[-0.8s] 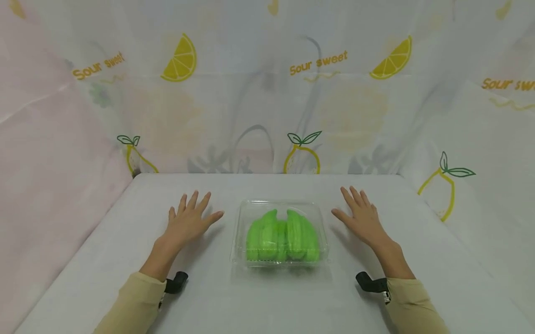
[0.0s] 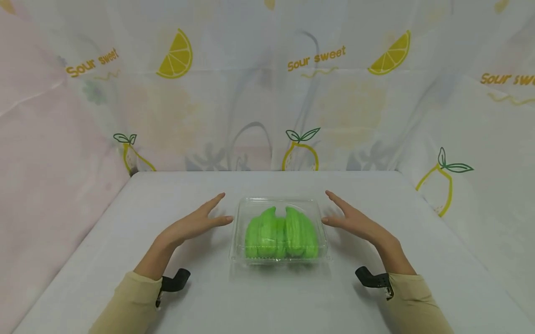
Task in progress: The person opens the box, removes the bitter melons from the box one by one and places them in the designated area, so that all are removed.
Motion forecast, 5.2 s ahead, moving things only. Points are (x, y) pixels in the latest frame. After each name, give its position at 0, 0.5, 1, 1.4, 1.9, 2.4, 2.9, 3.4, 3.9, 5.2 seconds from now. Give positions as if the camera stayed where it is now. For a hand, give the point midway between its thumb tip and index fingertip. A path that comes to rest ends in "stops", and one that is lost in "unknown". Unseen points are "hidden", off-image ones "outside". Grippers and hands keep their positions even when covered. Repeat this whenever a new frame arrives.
left hand: (222, 205) (227, 212) (231, 215) (230, 216) (230, 219) (231, 219) (230, 219) (229, 228) stops
right hand: (321, 204) (317, 210) (315, 213) (315, 214) (315, 215) (314, 215) (315, 219) (318, 225) (318, 224) (316, 228)

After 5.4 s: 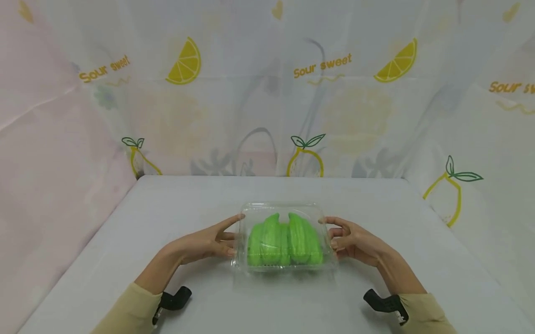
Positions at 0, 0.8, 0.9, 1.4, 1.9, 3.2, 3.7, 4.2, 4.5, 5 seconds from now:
left hand: (235, 234) (235, 238) (235, 238) (235, 240) (235, 243) (235, 243) (235, 248) stops
right hand: (320, 233) (322, 242) (322, 241) (321, 241) (321, 242) (319, 245) (320, 247) (324, 251) stops

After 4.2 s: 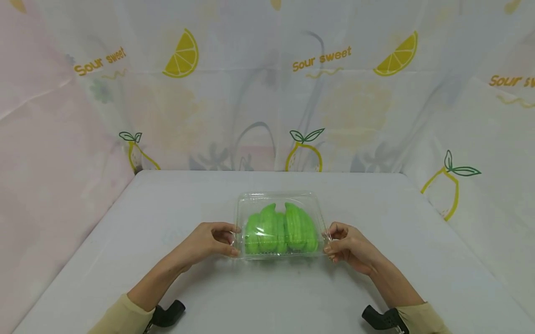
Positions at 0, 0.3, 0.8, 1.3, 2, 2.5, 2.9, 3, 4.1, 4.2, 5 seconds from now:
left hand: (234, 244) (234, 244) (234, 242) (234, 242) (233, 245) (233, 245) (232, 244) (232, 244) (229, 245) (229, 245) (228, 227)
right hand: (322, 245) (323, 246) (323, 247) (323, 247) (323, 245) (322, 244) (323, 247) (324, 247) (321, 234) (322, 234) (328, 216)

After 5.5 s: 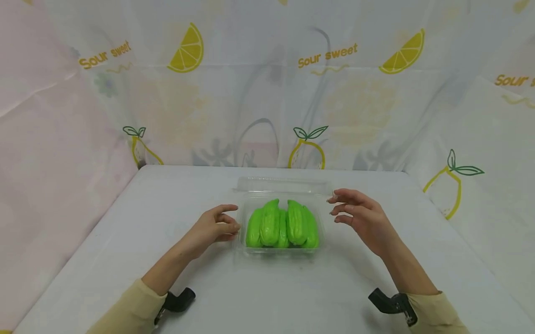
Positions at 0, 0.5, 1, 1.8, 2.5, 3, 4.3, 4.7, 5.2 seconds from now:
right hand: (336, 201) (336, 191) (331, 182) (322, 177) (317, 177) (316, 180) (315, 190) stops

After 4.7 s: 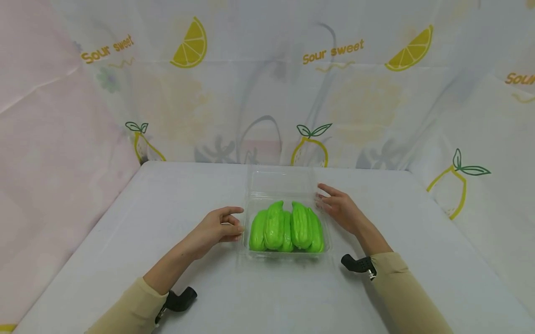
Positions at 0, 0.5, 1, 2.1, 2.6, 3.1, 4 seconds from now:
right hand: (317, 192) (317, 193) (325, 188) (317, 187) (302, 203) (293, 217) (289, 227)

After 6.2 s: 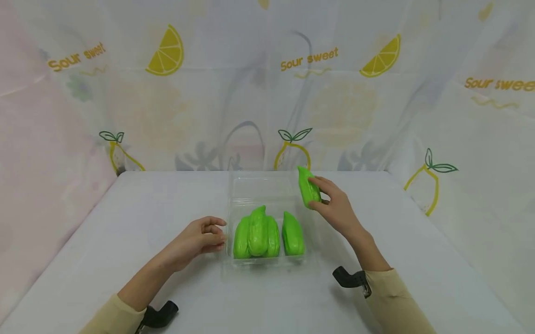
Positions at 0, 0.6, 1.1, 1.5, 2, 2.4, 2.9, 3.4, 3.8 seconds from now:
green bitter melon: (308, 187) (316, 196) (311, 200) stops
right hand: (304, 190) (311, 196) (309, 201) (306, 203) (305, 202) (308, 199) (306, 192) (288, 198) (267, 215)

